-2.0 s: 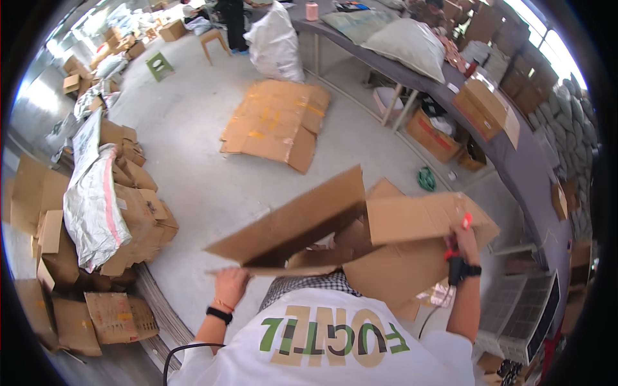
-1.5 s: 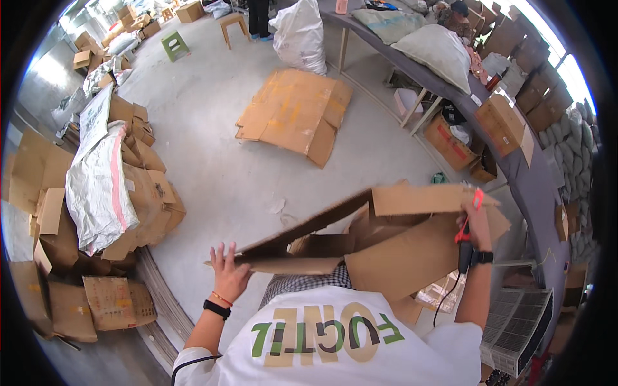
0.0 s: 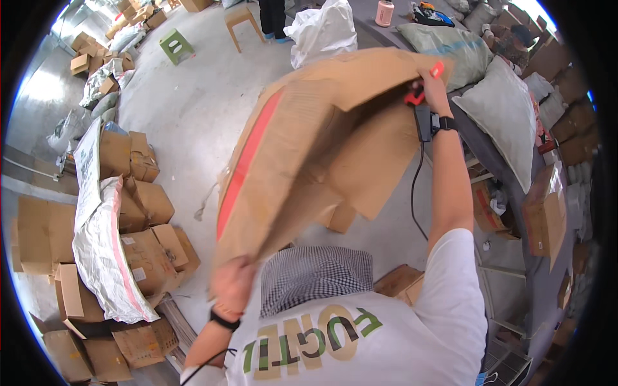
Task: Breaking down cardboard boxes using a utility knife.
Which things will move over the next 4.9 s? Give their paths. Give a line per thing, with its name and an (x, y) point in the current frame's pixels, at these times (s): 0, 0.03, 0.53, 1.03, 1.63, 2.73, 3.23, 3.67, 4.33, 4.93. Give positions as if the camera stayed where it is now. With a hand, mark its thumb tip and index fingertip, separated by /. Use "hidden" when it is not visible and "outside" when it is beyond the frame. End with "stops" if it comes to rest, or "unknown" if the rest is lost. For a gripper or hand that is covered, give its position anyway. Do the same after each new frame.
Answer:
cardboard box with red stripe: (314, 154) (316, 154) (328, 181) stops
cardboard box with black print and yellow tape: hidden hidden hidden outside outside outside outside outside (394, 361) (406, 359)
red utility knife: (427, 81) (434, 87) (369, 331) (327, 354) outside outside outside outside outside outside
left hand: (250, 269)/(250, 266) (267, 263)/(268, 258) (305, 253)/(302, 249) (309, 244)/(313, 237) (338, 299)/(336, 292) (288, 372)/(285, 368) outside outside (375, 344)/(383, 337) (371, 377)/(371, 369)
right hand: (418, 67)/(413, 73) (423, 79)/(418, 85) (363, 328)/(362, 332) (328, 351)/(321, 353) outside outside outside outside outside outside

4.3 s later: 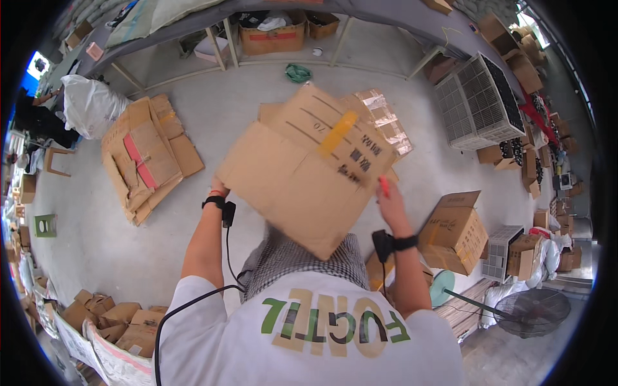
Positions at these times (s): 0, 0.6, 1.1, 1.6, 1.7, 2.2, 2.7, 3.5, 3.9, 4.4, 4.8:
cardboard box with black print and yellow tape: (307, 169) (306, 153) (299, 168) (293, 185) (293, 185) (294, 186) (297, 185) (288, 177) (284, 172) (272, 187) (284, 181)
red utility knife: (385, 187) (375, 161) (380, 159) (357, 125) (356, 125) (357, 131) (355, 132) (375, 150) (356, 137) (341, 138) (355, 134)
left hand: (238, 172)/(237, 160) (264, 192)/(255, 187) (282, 202)/(252, 214) (278, 236)/(262, 236) (279, 237)/(263, 237) (279, 239)/(262, 238) (279, 236)/(264, 236) (265, 220)/(254, 226) (254, 216)/(233, 222) (348, 162)/(336, 145) (362, 162)/(349, 147)
right hand: (377, 188)/(381, 179) (368, 160)/(363, 154) (382, 162)/(371, 149) (366, 131)/(359, 120) (365, 132)/(358, 121) (367, 139)/(360, 126) (367, 141)/(359, 128) (393, 168)/(384, 153) (359, 148)/(358, 141) (348, 156)/(345, 140) (356, 149)/(355, 133)

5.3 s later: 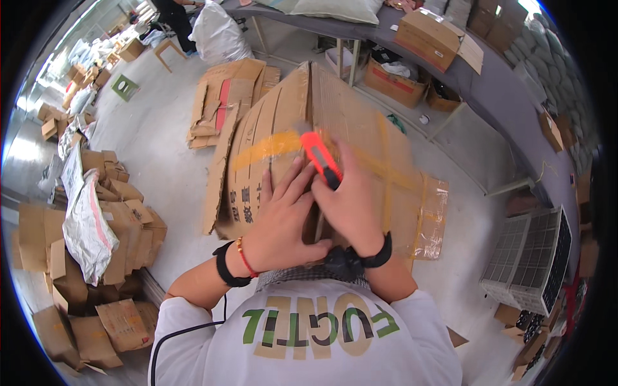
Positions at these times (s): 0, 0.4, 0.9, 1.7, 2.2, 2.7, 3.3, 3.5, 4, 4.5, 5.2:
cardboard box with black print and yellow tape: (309, 159) (324, 200) (324, 200) (331, 202) (314, 201) (309, 199) (321, 199) (323, 202) (316, 205) (329, 184) (272, 181)
red utility knife: (321, 158) (307, 188) (303, 206) (401, 235) (394, 222) (390, 235) (398, 223) (360, 248) (319, 242) (391, 201) (411, 219)
left hand: (322, 239)/(319, 188) (280, 243)/(282, 229) (292, 240)/(285, 233) (261, 221)/(256, 213) (236, 215)/(230, 215) (233, 211)/(228, 209) (231, 243)/(243, 237) (239, 253)/(251, 252) (288, 242)/(291, 233) (315, 216)/(301, 212) (173, 113)/(174, 124)
right hand: (318, 177)/(334, 146) (308, 197)/(308, 188) (314, 213)/(313, 202) (409, 242)/(408, 238) (395, 227)/(395, 232) (388, 242)/(391, 244) (392, 224)/(392, 230) (364, 253)/(369, 251) (324, 241)/(327, 241) (396, 217)/(407, 198) (409, 229)/(403, 211)

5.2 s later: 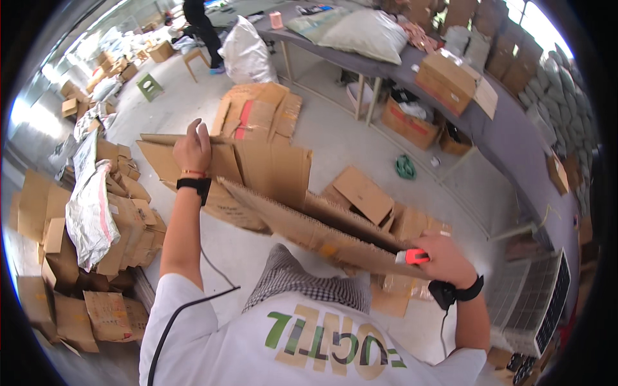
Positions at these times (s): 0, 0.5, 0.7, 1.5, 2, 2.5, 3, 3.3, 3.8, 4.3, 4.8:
cardboard box with black print and yellow tape: (290, 207) (204, 146) (182, 112) (252, 129) stops
worn cardboard box with yellow tape: (321, 373) (321, 373) (321, 373) (321, 373) (321, 373) (321, 373) (321, 373) (321, 373) (321, 373) (321, 373) outside
red utility knife: (413, 257) (303, 168) (264, 106) (275, 115) (300, 256) (319, 293) (357, 251) (344, 271) (272, 368) (285, 363) (306, 356)
left hand: (203, 126)/(202, 136) (161, 114)/(160, 125) (143, 97)/(143, 106) (245, 145)/(251, 135) (225, 175)/(228, 172) (287, 192)/(292, 190) (231, 237)/(229, 235) (232, 238)/(232, 234) (227, 269)/(230, 264) (206, 303)/(206, 298) (206, 329)/(204, 323)
right hand: (411, 265)/(407, 249) (312, 169)/(305, 159) (272, 102)/(266, 97) (280, 115)/(283, 115) (296, 251)/(298, 259) (312, 288)/(313, 295) (354, 253)/(357, 257) (340, 271)/(342, 278) (268, 370)/(267, 370) (282, 364)/(282, 363) (304, 358)/(303, 358)

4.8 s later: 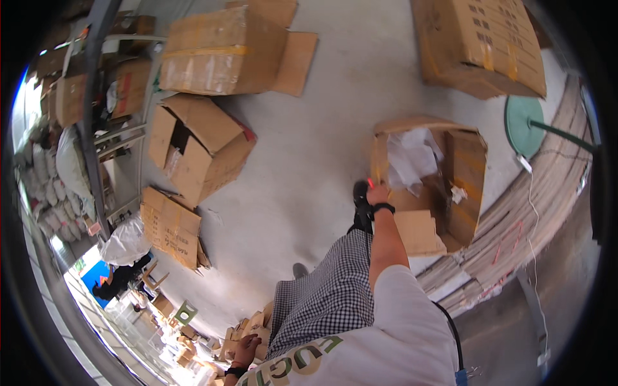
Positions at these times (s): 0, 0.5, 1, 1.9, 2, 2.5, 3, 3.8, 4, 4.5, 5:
worn cardboard box with yellow tape: (430, 185) (337, 164) (62, 159) (94, 95) (84, 92) (101, 91) (100, 94) (92, 117) (90, 119) (67, 125) (52, 137)
red utility knife: (371, 183) (377, 197) (24, 163) outside outside (99, 28) (110, 22) (112, 64) (99, 25) (77, 106) (129, 61)
left hand: (257, 338)/(258, 335) (253, 309)/(259, 307) (164, 234)/(188, 222) (109, 128)/(120, 121) (95, 139)/(105, 133) (108, 149)/(116, 147) (106, 152)/(114, 149) (103, 38)/(105, 49) (104, 53)/(106, 63) (79, 126)/(84, 132) (60, 181)/(64, 183)
right hand: (373, 187)/(376, 188) (360, 184)/(364, 195) (32, 168)/(35, 150) outside outside (103, 24)/(100, 20) (111, 23)/(114, 18) (112, 55)/(116, 54) (95, 21)/(105, 21) (78, 97)/(82, 92) (132, 51)/(133, 49)

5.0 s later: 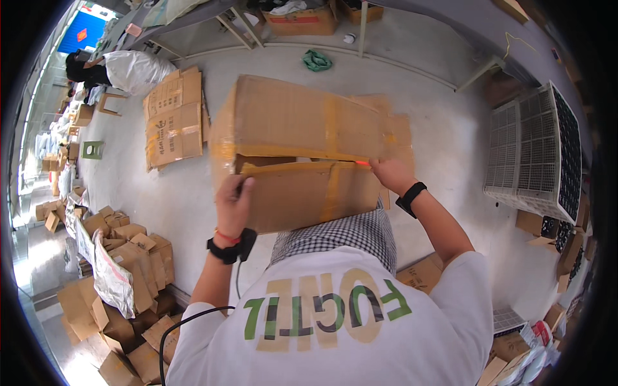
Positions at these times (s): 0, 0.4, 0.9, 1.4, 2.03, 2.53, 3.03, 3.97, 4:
worn cardboard box with yellow tape: (299, 154) (272, 159) (265, 160) (264, 162) (263, 169) (283, 156) (287, 153) stops
red utility knife: (364, 164) (395, 163) (370, 139) (377, 156) (354, 190) (362, 201) (364, 196) (366, 137) (366, 134)
left hand: (251, 179)/(249, 182) (160, 197)/(168, 194) (133, 220)/(146, 227) (137, 213)/(148, 206) (191, 206)/(191, 207) (300, 201)/(290, 196) (303, 202)/(294, 193) (311, 196)/(307, 187) (312, 196)/(308, 187)
right hand: (374, 170)/(375, 166) (398, 173)/(399, 169) (372, 142)/(368, 154) (378, 162)/(377, 168) (360, 196)/(368, 198) (362, 207)/(370, 208) (364, 204)/(371, 206) (349, 168)/(363, 132) (352, 166)/(362, 130)

